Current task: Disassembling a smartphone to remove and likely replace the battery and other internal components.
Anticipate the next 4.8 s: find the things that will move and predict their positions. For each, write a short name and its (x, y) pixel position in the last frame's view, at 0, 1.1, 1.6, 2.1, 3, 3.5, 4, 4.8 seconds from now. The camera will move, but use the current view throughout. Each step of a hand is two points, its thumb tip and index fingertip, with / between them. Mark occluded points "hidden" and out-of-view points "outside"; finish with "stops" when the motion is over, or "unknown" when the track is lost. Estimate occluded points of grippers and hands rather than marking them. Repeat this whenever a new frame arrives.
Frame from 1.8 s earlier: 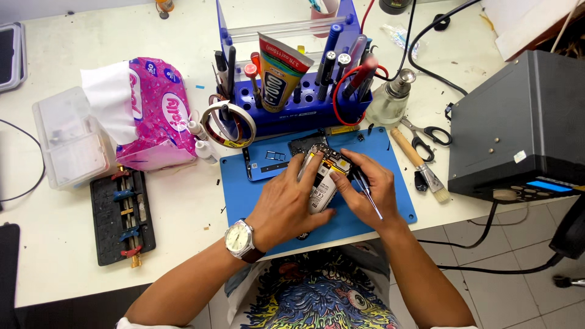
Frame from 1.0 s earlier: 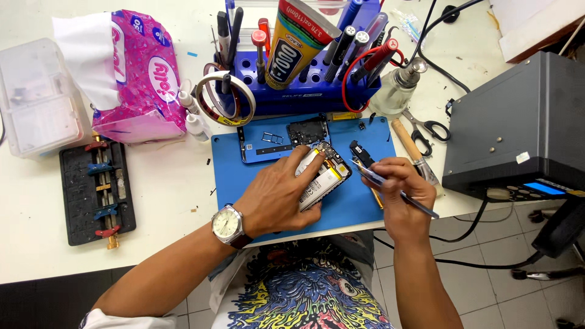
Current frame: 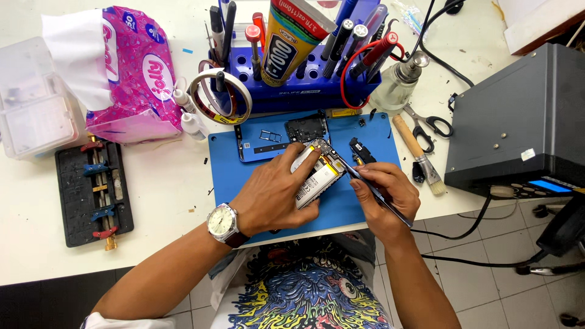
opened smartphone chassis: (315, 177) (320, 184) (317, 189) (316, 191) (313, 189) (304, 201) stops
blue metal tweezers: (375, 192) (377, 193) (389, 182) (367, 175) (366, 172) (380, 180) (379, 175) (377, 188)
white phone battery with yellow edges: (315, 180) (319, 188) (316, 191) (317, 193) (314, 191) (309, 199) (307, 194) (307, 194)
small black circuit board: (325, 149) (331, 150) (340, 142) (340, 142) (338, 143) (321, 174) (319, 168) (315, 164)
left hand: (316, 203)/(318, 152) (319, 213)/(327, 159) (305, 215)/(321, 166) (313, 217)/(322, 172) (314, 215)/(320, 174) (319, 180)/(331, 158) (314, 177)/(319, 162) (303, 162)/(317, 160)
right hand: (354, 180)/(360, 173) (353, 184)/(359, 173) (362, 169)/(368, 162) (347, 164)/(353, 158) (352, 166)/(353, 162) (362, 175)/(356, 175) (368, 170)/(361, 165) (353, 185)/(357, 175)

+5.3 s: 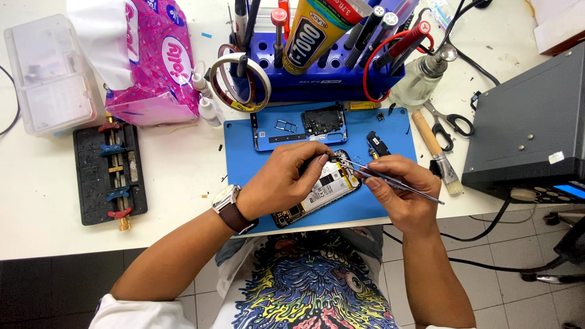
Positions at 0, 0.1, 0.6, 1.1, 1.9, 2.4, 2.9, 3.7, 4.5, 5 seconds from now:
opened smartphone chassis: (316, 191) (316, 191) (316, 191) (316, 191) (316, 191) (316, 191) (316, 191) (316, 191) (332, 180) (343, 172)
blue metal tweezers: (393, 182) (393, 181) (391, 182) (388, 184) (388, 182) (389, 182) (369, 152) (390, 170) (394, 182) (409, 162)
white phone battery with yellow edges: (324, 186) (324, 186) (324, 186) (324, 186) (324, 186) (324, 186) (324, 186) (324, 186) (339, 177) (348, 168)
small black circuit board: (333, 157) (333, 158) (332, 158) (330, 158) (331, 158) (329, 156) (312, 131) (296, 125) stops
left hand: (324, 155)/(334, 157) (323, 156)/(336, 159) (323, 160)/(335, 163) (321, 161)/(333, 164) (320, 160)/(333, 164) (318, 154)/(331, 157) (304, 137)/(312, 128) (326, 169)/(315, 148) (339, 206)/(331, 151) (320, 191)/(340, 146)
right hand: (370, 178)/(374, 168) (368, 178)/(372, 169) (366, 181)/(367, 174) (365, 182)/(365, 176) (365, 180)/(364, 177) (364, 178)/(363, 173) (347, 144)/(345, 139) (370, 160)/(367, 149) (369, 169)/(367, 161) (385, 151)/(387, 145)

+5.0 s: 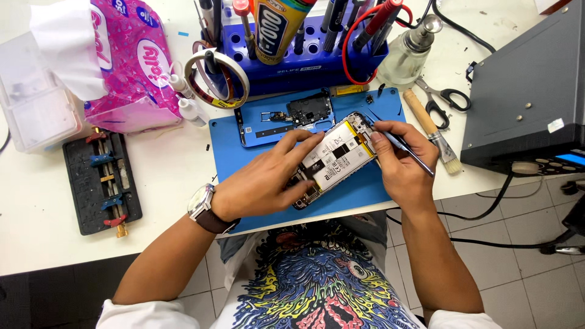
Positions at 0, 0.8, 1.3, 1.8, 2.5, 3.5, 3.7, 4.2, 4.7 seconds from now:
opened smartphone chassis: (331, 161) (328, 168) (313, 144) (316, 147) (313, 143) (317, 152) (318, 155) (320, 170) (319, 176)
blue metal tweezers: (400, 144) (398, 129) (389, 198) (385, 198) (374, 207) (363, 201) (365, 203) (387, 199) (423, 173)
white phone battery with yellow edges: (335, 156) (334, 159) (316, 135) (319, 139) (316, 134) (320, 140) (323, 142) (332, 143) (358, 137)
left hand: (308, 183)/(324, 134) (327, 152)/(341, 142) (309, 123)/(312, 119) (312, 127)/(316, 116) (307, 124)/(308, 117) (300, 127)/(317, 129) (301, 124)/(322, 134) (313, 123)/(325, 140) (332, 143)/(327, 147)
right hand: (374, 135)/(376, 128) (373, 119)/(375, 103) (370, 184)/(358, 177) (352, 181)/(344, 178) (339, 190)/(336, 180) (329, 192)/(336, 172) (328, 198)/(333, 174) (342, 193)/(349, 171) (407, 167)/(408, 147)

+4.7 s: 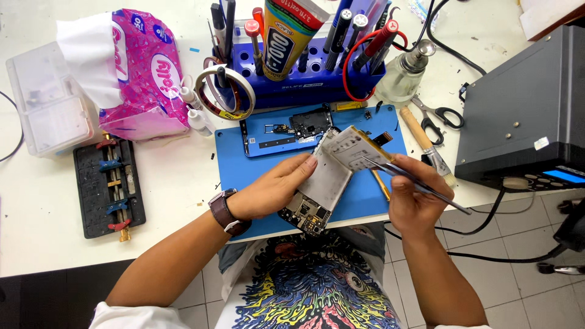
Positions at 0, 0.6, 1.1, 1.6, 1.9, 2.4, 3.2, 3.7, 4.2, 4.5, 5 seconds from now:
opened smartphone chassis: (319, 186) (300, 196) (289, 199) (289, 201) (297, 212) (299, 218) (296, 216) (308, 200) (318, 190) stops
blue metal tweezers: (418, 186) (463, 162) (403, 128) (387, 131) (349, 128) (283, 133) (269, 133) (375, 147) (402, 186) (397, 186) (383, 187)
white phone battery with yellow edges: (356, 150) (388, 133) (345, 126) (332, 130) (298, 145) (246, 164) (227, 177) stops
left hand: (332, 154)/(327, 159) (304, 187)/(296, 191) (286, 185)/(298, 191) (287, 189)/(291, 196) (292, 204)/(288, 209) (289, 210)/(294, 186) (283, 206)/(292, 189) (296, 195)/(304, 166) (308, 181)/(317, 168) (301, 188)/(317, 165) (307, 218)/(304, 177)
right hand: (402, 180)/(404, 160) (450, 153)/(444, 134) (388, 113)/(379, 109) (378, 116)/(367, 113) (333, 116)/(323, 116) (257, 132)/(256, 134) (239, 135)/(239, 140) (350, 150)/(340, 136) (375, 185)/(368, 169) (373, 180)/(369, 165) (362, 173)/(358, 158)

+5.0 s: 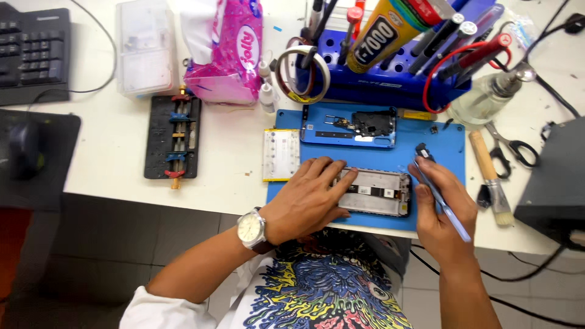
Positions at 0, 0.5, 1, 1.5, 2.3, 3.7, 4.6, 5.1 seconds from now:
blue metal tweezers: (441, 201) (430, 181) (429, 184) (432, 181) (457, 190) (455, 207) (444, 210) (396, 200)
left hand: (347, 213)/(356, 172) (343, 213)/(355, 171) (344, 214)/(352, 174) (346, 216)/(356, 176) (348, 214)/(359, 173) (350, 206)/(347, 176) (348, 196)/(347, 165) (328, 208)/(334, 162)
right hand: (421, 182)/(420, 166) (415, 168)/(416, 145) (411, 175)/(414, 147) (415, 172)/(419, 144) (439, 175)/(447, 150) (434, 190)/(440, 168) (423, 194)/(428, 171) (368, 190)/(371, 170)

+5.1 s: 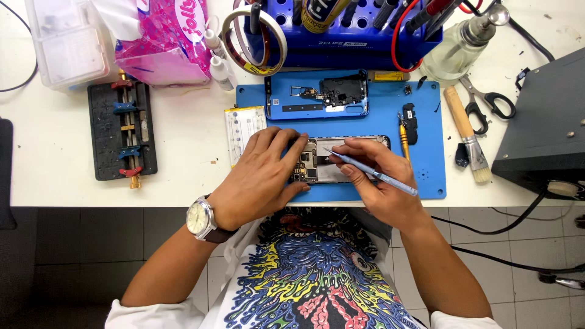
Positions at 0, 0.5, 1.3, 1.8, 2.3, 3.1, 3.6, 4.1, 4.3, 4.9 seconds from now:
blue metal tweezers: (373, 173) (365, 175) (371, 178) (377, 173) (356, 187) (353, 198) (357, 196) (353, 203) (351, 207) (362, 193)
left hand: (305, 188)/(305, 138) (297, 187)/(303, 138) (297, 183)/(310, 127) (303, 186)/(301, 113) (304, 189)/(301, 117) (305, 189)/(300, 115) (308, 188)/(300, 115) (309, 190)/(296, 114) (310, 191)/(298, 112) (310, 189)/(303, 123)
right hand: (343, 165)/(344, 143) (334, 171)/(334, 155) (342, 173)/(343, 160) (357, 168)/(357, 150) (321, 181)/(323, 166) (320, 188)/(320, 176) (323, 187)/(325, 177) (320, 194)/(319, 184) (319, 195)/(318, 187) (331, 183)/(336, 170)

